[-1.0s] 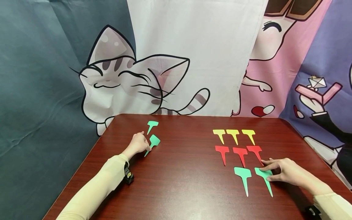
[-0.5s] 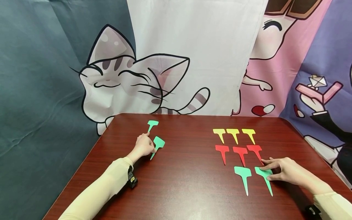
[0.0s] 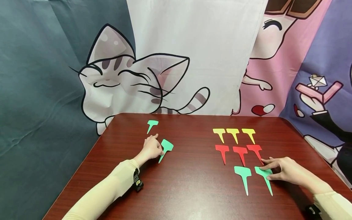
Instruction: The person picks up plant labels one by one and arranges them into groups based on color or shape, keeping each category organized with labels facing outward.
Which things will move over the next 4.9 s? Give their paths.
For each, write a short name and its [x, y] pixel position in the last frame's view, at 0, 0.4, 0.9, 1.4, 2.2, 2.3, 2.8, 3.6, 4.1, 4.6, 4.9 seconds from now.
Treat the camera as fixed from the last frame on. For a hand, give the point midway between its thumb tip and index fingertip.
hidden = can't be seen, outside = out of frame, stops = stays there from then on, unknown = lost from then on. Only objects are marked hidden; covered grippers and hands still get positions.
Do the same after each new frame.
green T-shaped plant label: [166, 149] [175, 152] [185, 156] [197, 161] [211, 169] [212, 170] [218, 173] [223, 174] [224, 174] stops
left hand: [160, 155] [169, 158] [180, 163] [191, 168] [206, 178] [208, 179] [214, 182] [219, 182] [221, 182] stops

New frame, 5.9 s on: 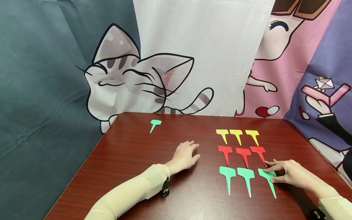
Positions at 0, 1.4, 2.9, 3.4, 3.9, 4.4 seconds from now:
left hand: [199, 151] [163, 126] [152, 127] stops

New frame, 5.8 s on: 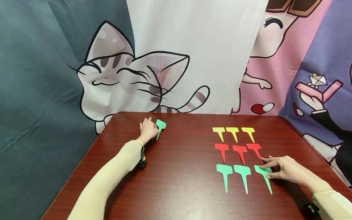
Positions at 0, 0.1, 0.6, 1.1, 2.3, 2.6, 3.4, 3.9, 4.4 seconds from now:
green T-shaped plant label: [161, 127] [161, 128] [167, 134] [174, 140] [191, 159] [195, 162] [202, 167] [204, 169] [206, 171]
left hand: [156, 134] [157, 134] [162, 140] [168, 147] [185, 167] [189, 170] [197, 178] [200, 180] [202, 181]

